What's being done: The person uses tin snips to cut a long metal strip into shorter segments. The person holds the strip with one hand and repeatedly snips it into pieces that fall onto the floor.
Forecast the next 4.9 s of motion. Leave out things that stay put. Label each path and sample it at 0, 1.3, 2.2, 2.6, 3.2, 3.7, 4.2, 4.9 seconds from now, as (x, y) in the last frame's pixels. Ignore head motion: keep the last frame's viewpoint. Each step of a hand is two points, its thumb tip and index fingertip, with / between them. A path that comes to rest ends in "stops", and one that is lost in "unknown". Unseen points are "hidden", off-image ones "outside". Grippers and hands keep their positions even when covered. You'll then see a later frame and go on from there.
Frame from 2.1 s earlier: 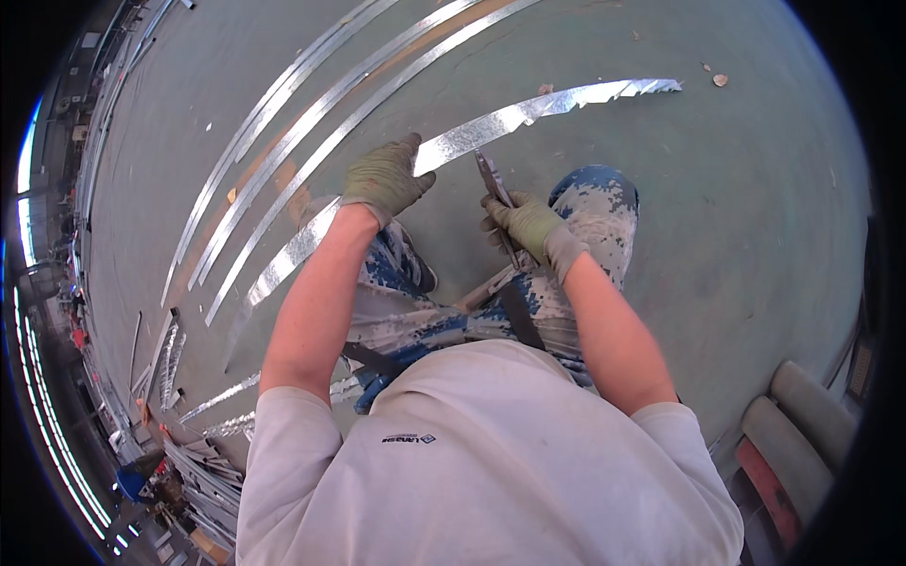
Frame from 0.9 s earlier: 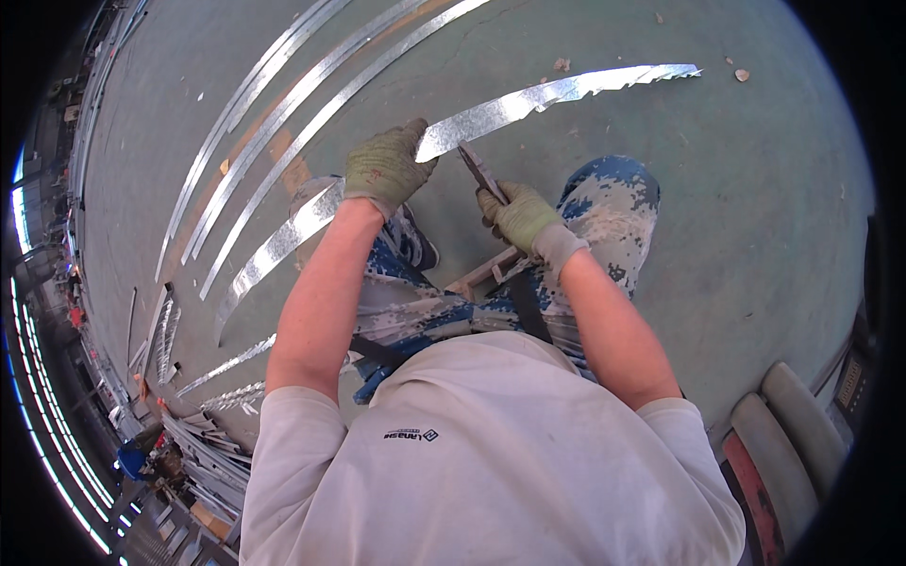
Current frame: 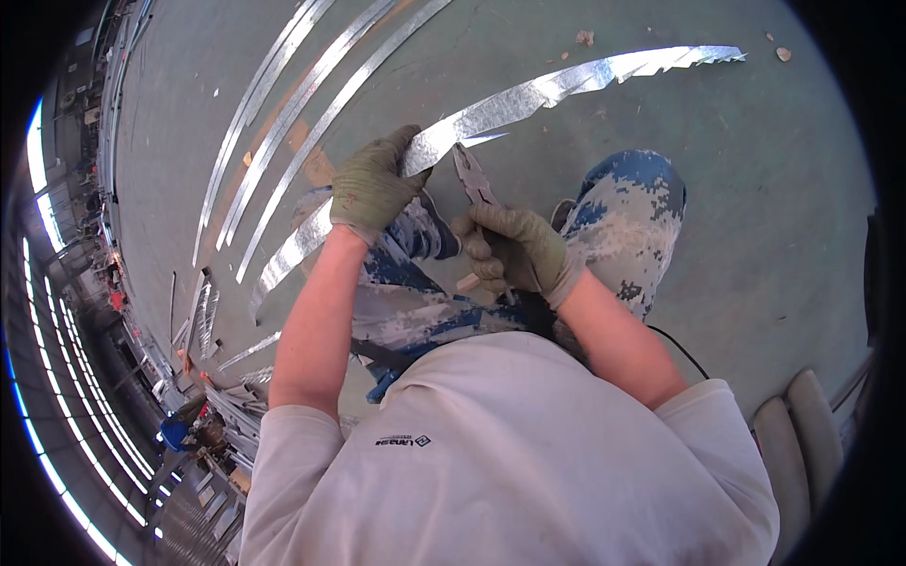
long shiny metal strip with notched edge: (432, 144) (442, 130) (456, 118) (451, 119) (426, 121) (451, 121) (437, 134) (435, 136)
tin snips: (481, 198) (501, 181) (518, 145) (525, 142) (538, 132) (581, 120) (497, 186) (494, 178)
left hand: (427, 169)/(413, 127) (440, 155)/(426, 117) (450, 139)/(447, 113) (454, 152)/(438, 103) (388, 174)/(370, 154) (436, 159)/(416, 108) (427, 159)/(412, 114) (425, 161)/(412, 120)
right hand: (483, 205)/(460, 232) (481, 200)/(483, 197) (523, 177)/(534, 162) (531, 175)/(543, 154) (538, 158)/(550, 141) (573, 144)/(583, 128) (484, 206)/(491, 195) (483, 195)/(490, 185)

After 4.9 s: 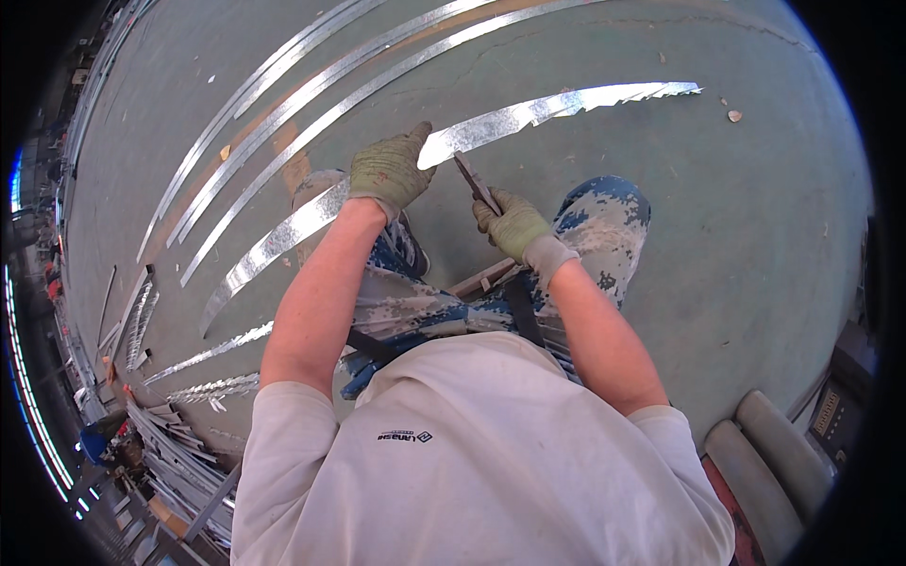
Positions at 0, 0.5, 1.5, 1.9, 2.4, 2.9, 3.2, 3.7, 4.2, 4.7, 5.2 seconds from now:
long shiny metal strip with notched edge: (442, 144) (440, 148) (432, 155) (436, 147) (439, 144) (448, 139) (451, 142) (455, 139) (434, 142) (478, 111) (456, 130)
tin snips: (483, 194) (480, 195) (469, 201) (476, 200) (482, 190) (494, 183) (498, 174) (504, 173) (502, 167) (555, 140) (519, 182)
left hand: (430, 164)/(423, 127) (431, 167)/(424, 129) (421, 179)/(415, 141) (425, 169)/(419, 132) (431, 168)/(425, 131) (437, 163)/(434, 127) (439, 162)/(440, 129) (446, 162)/(443, 132) (384, 192)/(371, 151) (426, 150)/(418, 130) (417, 170)/(407, 130)
right hand: (473, 206)/(476, 201) (468, 205)/(474, 220) (466, 207)/(448, 228) (464, 206)/(459, 221) (471, 206)/(473, 210) (484, 201)/(490, 196) (503, 202)/(512, 190) (507, 196)/(519, 181) (506, 192)/(513, 181) (553, 162)/(560, 152) (511, 202)/(509, 197)

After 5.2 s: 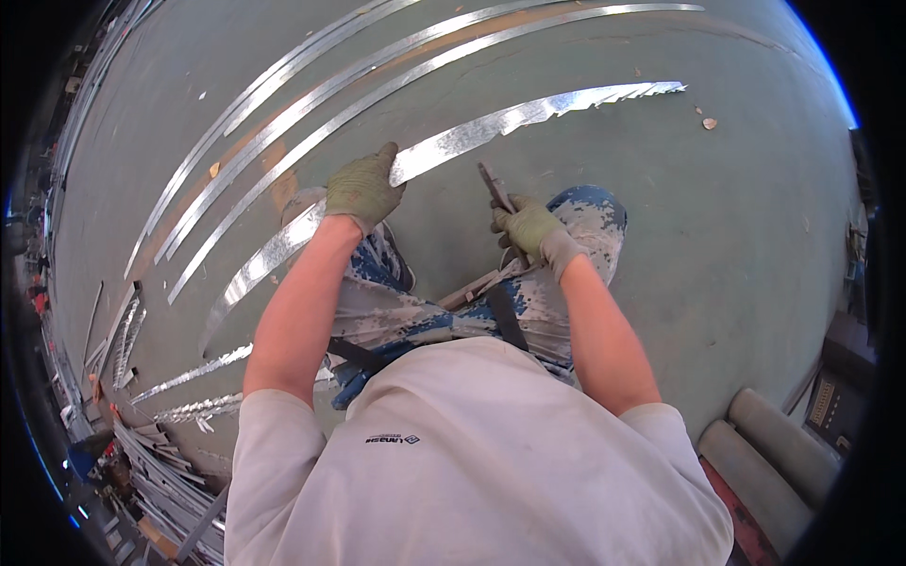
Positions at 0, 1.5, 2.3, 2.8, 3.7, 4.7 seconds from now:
long shiny metal strip with notched edge: (439, 147) (425, 159) (417, 168) (424, 156) (426, 156) (433, 153)
tin snips: (500, 195) (456, 207) (448, 207) (456, 215) (458, 205) (475, 189)
left hand: (402, 186)/(392, 148) (405, 188)/(394, 150) (394, 198)/(386, 158) (397, 189)/(388, 152) (406, 187)/(395, 151) (412, 180)/(411, 148)
right hand: (492, 214)/(490, 211) (444, 216)/(451, 229) (454, 213)/(434, 236) (445, 225)/(435, 230) (447, 221)/(442, 224) (476, 211)/(484, 203)

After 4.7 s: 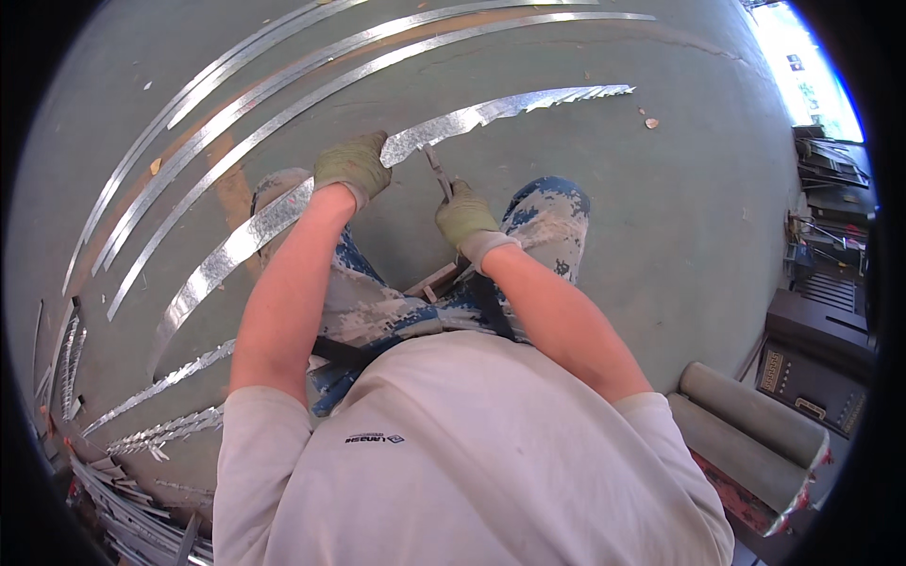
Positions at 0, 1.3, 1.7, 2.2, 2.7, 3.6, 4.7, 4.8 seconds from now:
long shiny metal strip with notched edge: (405, 143) (409, 116) (450, 102) (422, 130) (403, 143) (397, 149) (389, 155) (391, 154)
tin snips: (443, 181) (451, 157) (485, 142) (482, 159) (433, 200) (427, 196) stops
left hand: (384, 169)/(380, 137) (336, 180)/(314, 160) (388, 156)/(363, 140) (386, 182)/(365, 127) (376, 174)/(366, 126) (372, 179)/(361, 144) (365, 187)/(354, 155) (365, 186)/(354, 156)
right hand: (445, 202)/(450, 194) (459, 180)/(461, 167) (487, 165)/(489, 158) (482, 178)/(485, 170) (428, 215)/(427, 213) (417, 210)/(420, 218) (432, 205)/(409, 222) (426, 202)/(401, 218)

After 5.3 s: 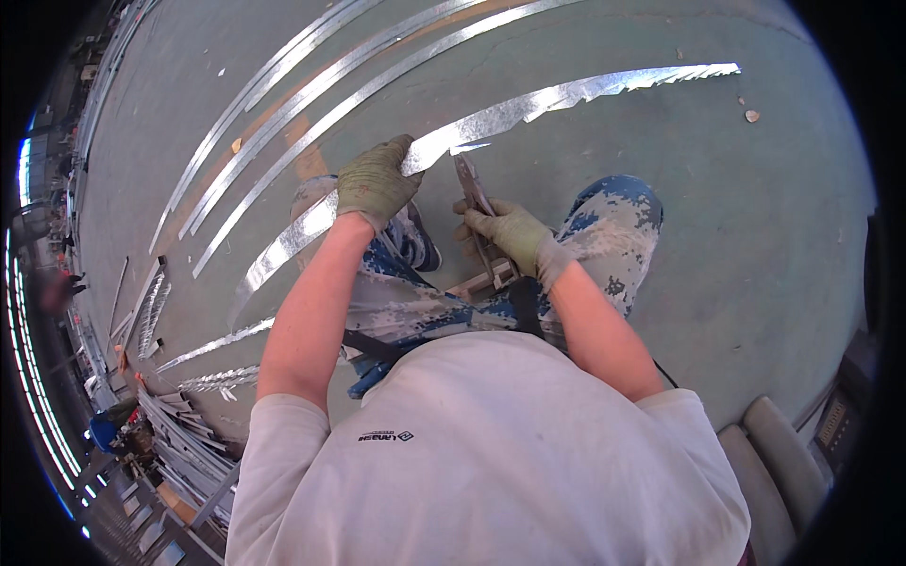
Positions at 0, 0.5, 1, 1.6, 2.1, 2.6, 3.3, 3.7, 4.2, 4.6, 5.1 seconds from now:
long shiny metal strip with notched edge: (446, 137) (445, 138) (448, 138) (455, 133) (458, 128) (461, 127) (434, 133) (437, 112) (491, 98) (468, 111) (450, 125)
tin snips: (476, 198) (476, 194) (481, 188) (491, 172) (495, 169) (483, 166) (483, 170) (493, 159) (532, 142) (553, 150) (504, 184)
left hand: (420, 172)/(408, 143) (422, 172)/(408, 142) (426, 168)/(415, 137) (433, 159)/(427, 131) (437, 158)/(427, 127) (428, 158)/(422, 134) (362, 205)/(333, 167) (353, 195)/(335, 168) (412, 163)/(387, 147) (420, 169)/(394, 122) (422, 160)/(404, 126)
right hand: (464, 212)/(457, 213) (463, 207)/(458, 212) (464, 211)/(468, 213) (492, 199)/(506, 184) (496, 196)/(504, 182) (489, 190)/(496, 180) (482, 196)/(492, 183) (494, 177)/(505, 162) (530, 165)/(542, 152) (558, 176)/(563, 151) (497, 202)/(494, 192)

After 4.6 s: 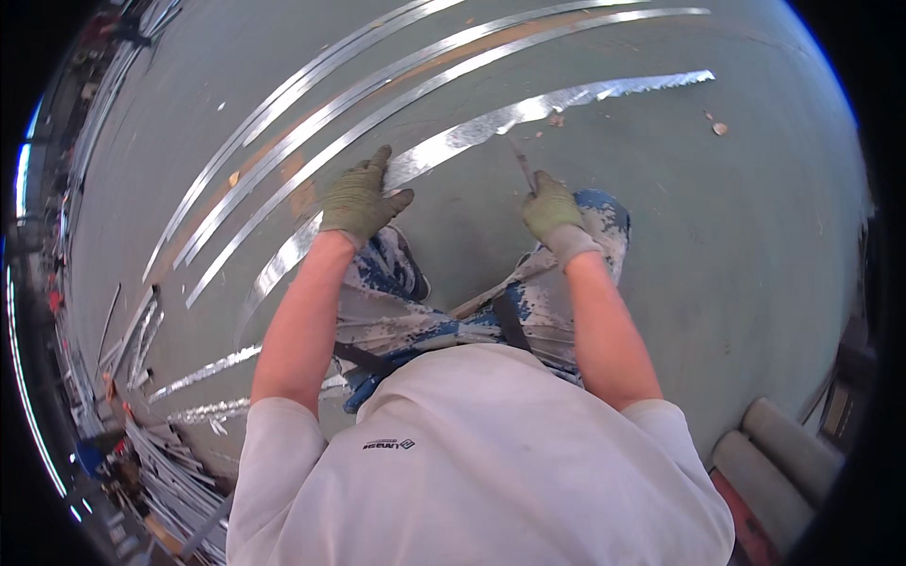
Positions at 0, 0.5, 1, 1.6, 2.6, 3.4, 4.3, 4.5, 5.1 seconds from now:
long shiny metal strip with notched edge: (450, 141) (435, 154) (435, 156) (429, 162) (423, 172) (427, 171) (436, 155) stops
tin snips: (528, 174) (484, 205) (472, 203) (476, 198) (469, 210) (455, 210) (466, 210) stops
left hand: (409, 193)/(385, 152) (410, 186)/(394, 156) (411, 186)/(397, 159) (418, 184)/(404, 158) (411, 197)/(397, 165) (396, 207)/(389, 172) (403, 191)/(391, 163) stops
right hand: (533, 197)/(537, 175) (479, 221)/(476, 214) (468, 222)/(473, 209) (473, 217)/(477, 217) (463, 232)/(469, 246) (458, 223)/(449, 253) (456, 221)/(455, 236) stops

